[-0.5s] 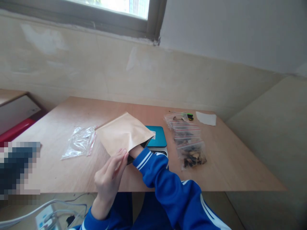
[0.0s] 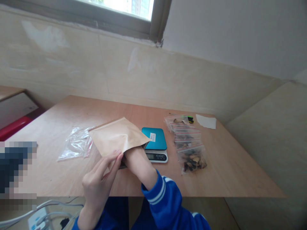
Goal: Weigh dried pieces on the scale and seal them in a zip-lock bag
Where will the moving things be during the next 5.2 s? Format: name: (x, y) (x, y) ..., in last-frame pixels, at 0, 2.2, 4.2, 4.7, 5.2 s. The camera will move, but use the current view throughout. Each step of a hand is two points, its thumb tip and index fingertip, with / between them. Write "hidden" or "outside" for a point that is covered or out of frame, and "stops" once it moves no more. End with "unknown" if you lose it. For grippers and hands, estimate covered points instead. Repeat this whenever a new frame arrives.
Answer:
brown kraft paper pouch: (118, 139) (113, 142) (117, 147) (119, 145) (119, 143)
left hand: (120, 160)/(120, 157) (109, 164)/(109, 158) (111, 168)/(112, 162) (114, 169)/(116, 162) (107, 158)/(106, 153)
right hand: (108, 152)/(115, 139) (108, 152)/(104, 143) unknown

